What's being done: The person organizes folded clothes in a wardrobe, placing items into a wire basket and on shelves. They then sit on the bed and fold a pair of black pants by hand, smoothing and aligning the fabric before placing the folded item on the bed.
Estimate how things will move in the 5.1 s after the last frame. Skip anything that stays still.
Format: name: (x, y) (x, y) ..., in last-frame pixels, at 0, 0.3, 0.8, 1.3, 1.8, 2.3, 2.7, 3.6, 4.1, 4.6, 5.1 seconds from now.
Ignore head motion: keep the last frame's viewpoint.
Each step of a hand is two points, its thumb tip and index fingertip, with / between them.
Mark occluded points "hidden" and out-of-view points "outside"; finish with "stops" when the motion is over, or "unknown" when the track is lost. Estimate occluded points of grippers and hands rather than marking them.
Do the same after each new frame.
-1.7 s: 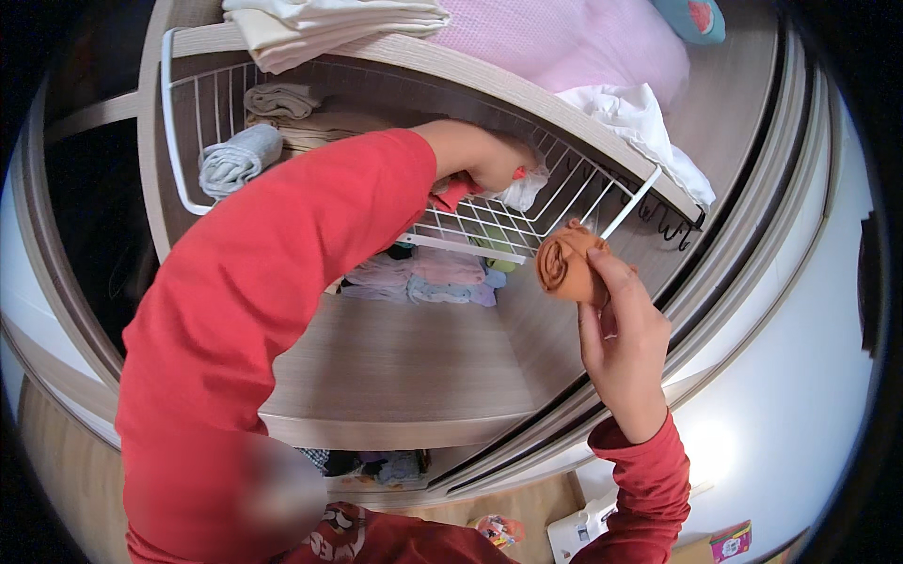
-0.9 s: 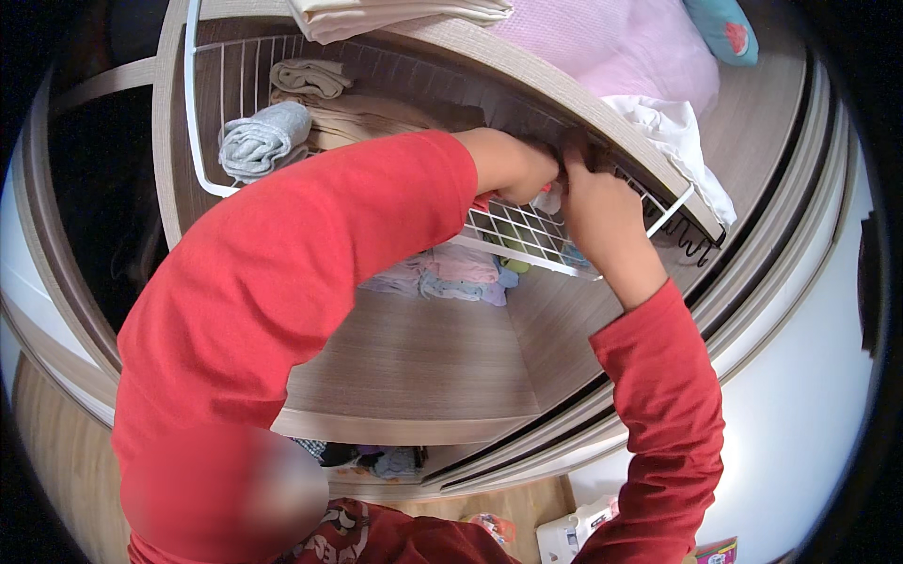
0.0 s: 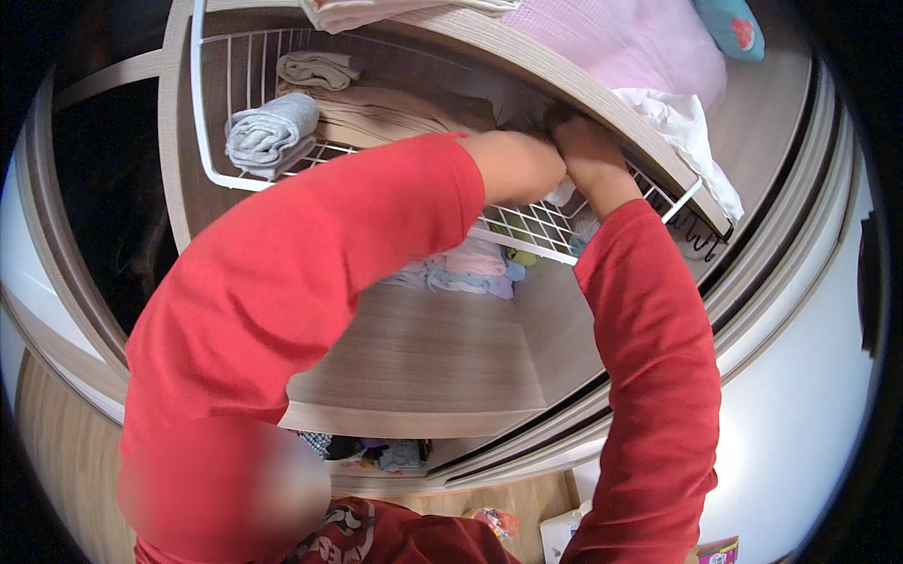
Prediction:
red rolled cloth: (441, 210) (403, 222) (346, 474) (389, 321) (425, 360) (503, 309) (526, 169) (452, 187) (457, 194) (511, 158) (370, 407)
orange rolled cloth: (559, 118) (565, 123) (577, 130) stops
gray rolled cloth: (271, 134) (271, 134) (297, 120) (489, 292) (511, 323) (560, 312) (627, 270) (530, 111) (526, 112) (524, 115) (535, 119)
white bundled cloth: (562, 190) (550, 165) (550, 165) (550, 165) (550, 165) (550, 165) (550, 165) (528, 176) (529, 179) (525, 172) (540, 173)
left hand: (515, 191)/(525, 186) (561, 340)/(584, 307) (382, 420)/(398, 396) (429, 332)/(415, 283) (442, 363)/(475, 310) (514, 307)/(558, 260) (514, 182)/(545, 156) (504, 163)/(497, 155) (508, 167)/(491, 156) (494, 157)/(497, 144) (388, 355)/(417, 344)
right hand: (550, 132)/(548, 114) (554, 157)/(548, 140) (308, 131)/(307, 94) (497, 300)/(487, 237) (494, 360)/(514, 270) (528, 346)/(559, 258) (620, 290)/(638, 243) (536, 134)/(530, 112) (527, 126)/(531, 122) (534, 138)/(534, 124) (516, 140)/(510, 117)

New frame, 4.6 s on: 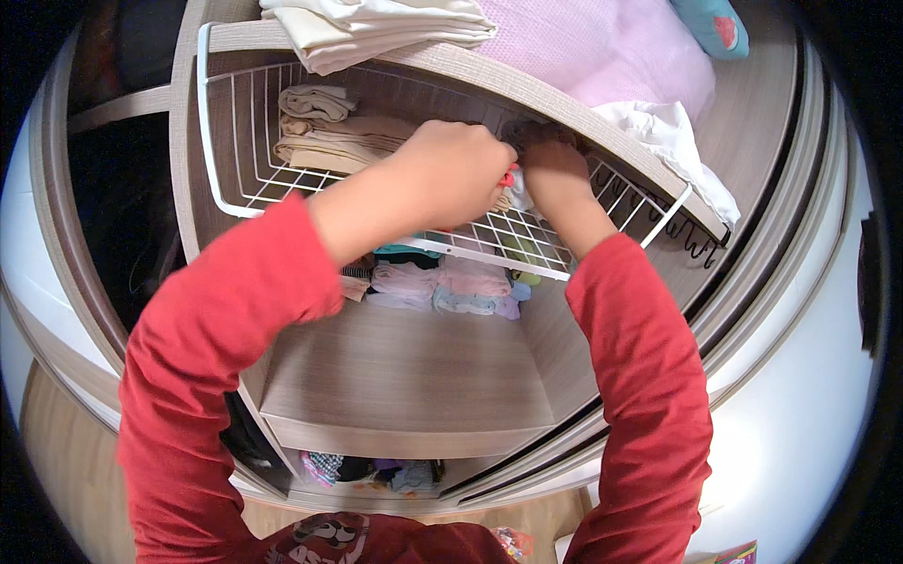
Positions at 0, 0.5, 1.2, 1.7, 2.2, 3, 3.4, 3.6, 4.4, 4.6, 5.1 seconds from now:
red rolled cloth: (505, 179) (370, 420) (496, 214) (461, 172) (552, 151) (596, 279) (569, 251) (553, 243) (559, 236) hidden hidden
gray rolled cloth: (519, 135) (529, 139) (547, 145) (547, 145) (547, 145) (547, 145) hidden hidden hidden hidden hidden
white bundled cloth: (519, 192) (535, 192) (556, 192) (548, 178) (554, 190) (554, 190) (554, 190) hidden hidden hidden hidden
left hand: (489, 179)/(492, 166) (388, 372)/(413, 360) (487, 219)/(507, 196) (513, 150)/(522, 123) (544, 169)/(560, 143) (571, 312)/(601, 271) (544, 246)/(559, 235) (553, 267)/(576, 217) (437, 526)/(449, 512) (462, 555)/(478, 545) outside
right hand: (531, 158)/(531, 143) (511, 160)/(504, 139) (595, 224)/(589, 204) (538, 203)/(526, 187) (588, 243)/(589, 206) (576, 419)/(570, 408) (564, 500)/(559, 496) (582, 520)/(579, 515) outside outside outside

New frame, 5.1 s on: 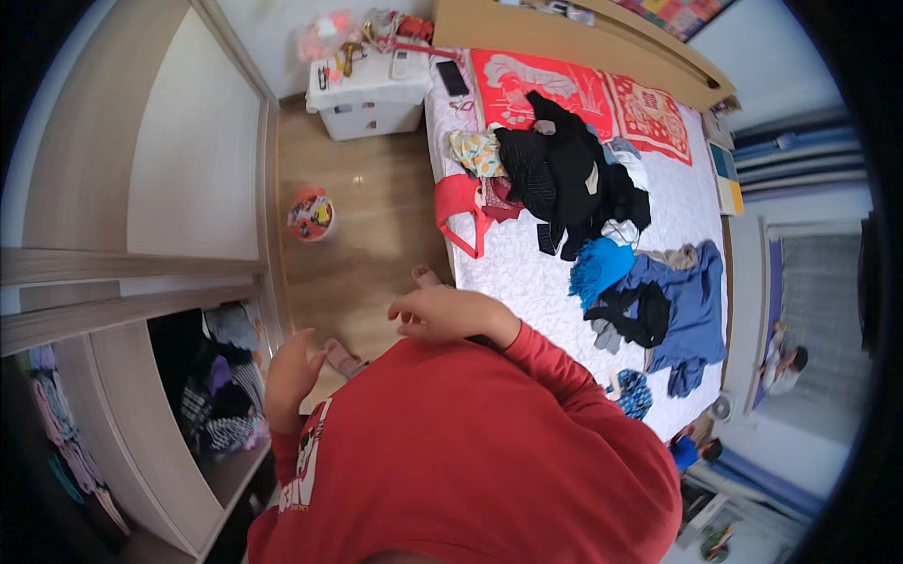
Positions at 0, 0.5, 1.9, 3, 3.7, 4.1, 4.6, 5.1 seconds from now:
black garment: (602, 211) (602, 211) (602, 211) (604, 204) (553, 289) (545, 290) (528, 320) (550, 326)
left hand: (328, 351)/(318, 328) (462, 351)/(456, 343) (515, 321)/(515, 319) (498, 313)/(495, 311) (529, 296)/(521, 283) (533, 294)/(528, 286) (519, 337)/(505, 323) (528, 348)/(511, 335)
right hand: (405, 327)/(399, 313) (434, 303)/(429, 301) (555, 333)/(550, 328) (616, 189)/(620, 183) (560, 279)/(552, 273) (557, 259)/(550, 254) (544, 288)/(534, 295) (545, 330)/(535, 335)

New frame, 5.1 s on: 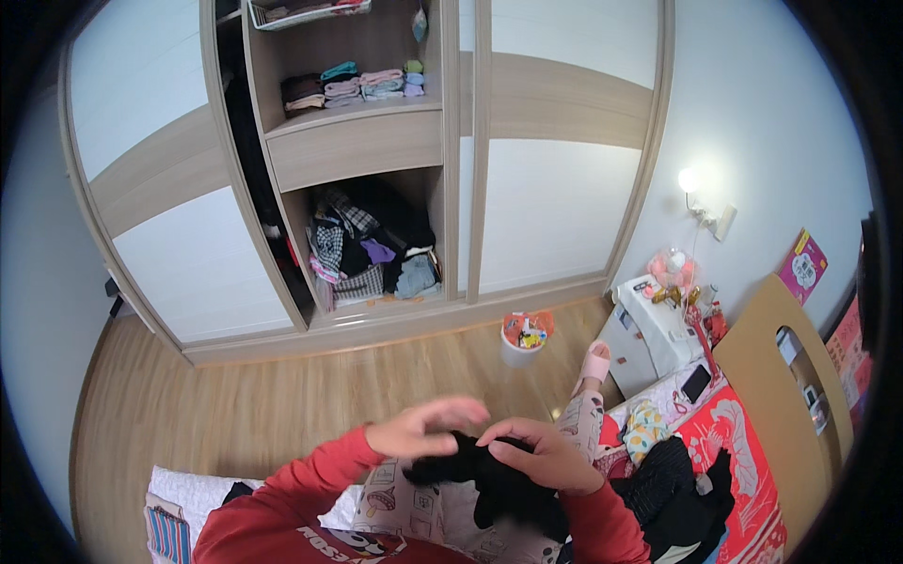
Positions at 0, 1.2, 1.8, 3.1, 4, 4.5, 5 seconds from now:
black garment: (494, 479) (425, 499) (482, 493) (528, 283) (437, 385) (431, 366) (489, 322)
left hand: (456, 445)/(476, 413) (435, 446)/(447, 438) (447, 448)/(455, 443) (347, 180)/(356, 167) (458, 201)/(476, 216) (478, 253)/(493, 233) (409, 216)/(417, 214)
right hand: (494, 451)/(483, 440) (467, 473)/(474, 465) (604, 372)/(577, 370) (739, 210)/(734, 210) (489, 299)/(511, 258) (518, 270)/(513, 266) (606, 196)/(597, 203)

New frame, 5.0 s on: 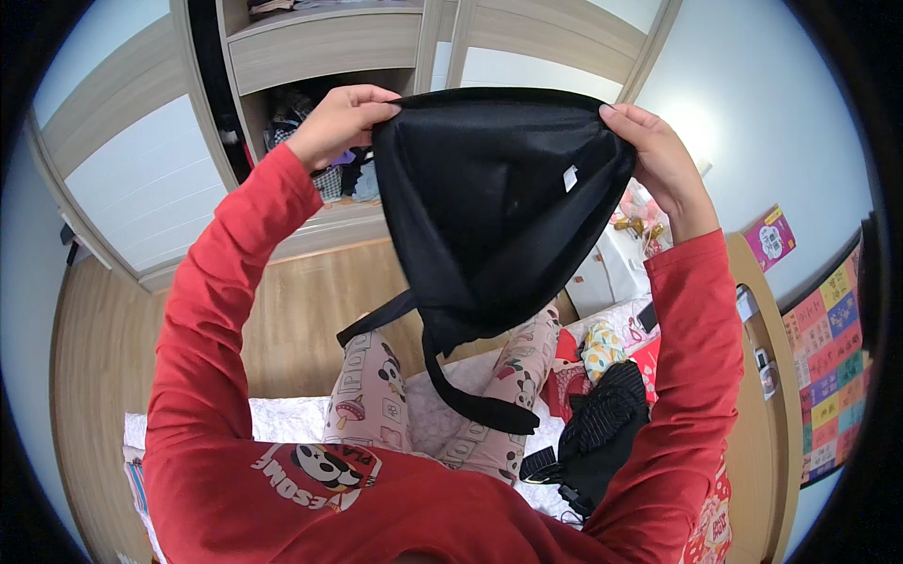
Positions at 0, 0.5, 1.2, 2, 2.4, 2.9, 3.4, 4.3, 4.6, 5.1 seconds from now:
black garment: (487, 211) (459, 205) (461, 215) (475, 225) (558, 219) (616, 243) (497, 163) (424, 174) (426, 165) (422, 189)
left hand: (391, 107)/(399, 105) (358, 60)/(376, 63) (372, 84)/(389, 73) (408, 145)/(409, 131) (382, 190)/(381, 188) (522, 248)/(533, 254) outside (251, 80)/(266, 75) (218, 67)/(232, 63) (214, 45)/(223, 38)
right hand: (605, 111)/(593, 116) (613, 145)/(578, 137) (593, 146)/(576, 152) (626, 100)/(621, 105) (736, 30)/(722, 29) (760, 53)/(745, 50) (717, 80)/(706, 75) (662, 102)/(653, 90) (681, 100)/(674, 89) (671, 97)/(664, 93)

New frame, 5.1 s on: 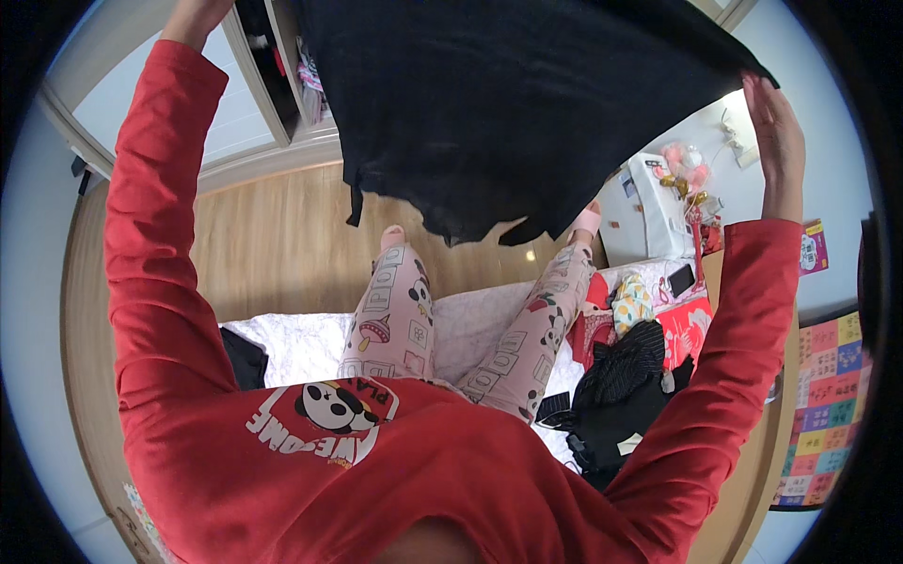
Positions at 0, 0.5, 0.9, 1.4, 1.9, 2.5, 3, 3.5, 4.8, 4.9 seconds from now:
black garment: (494, 99) (490, 109) (495, 146) (495, 158) (528, 159) (590, 134) (621, 154) (573, 153) (515, 210) (519, 220)
left hand: outside outside (305, 35)/(318, 26) (316, 46)/(333, 37) (530, 107)/(568, 88) (529, 126)/(520, 88) (537, 201)/(523, 173) (506, 135)/(488, 114) (480, 191)/(473, 186) (480, 205)/(474, 194)
right hand: (762, 80)/(753, 73) (748, 107)/(742, 107) (743, 154)/(741, 138) (703, 152)/(696, 141) (569, 108)/(579, 85) (738, 53)/(730, 46) (722, 77)/(712, 67) (721, 108)/(718, 102) (631, 193)/(635, 168) (624, 201)/(629, 176)

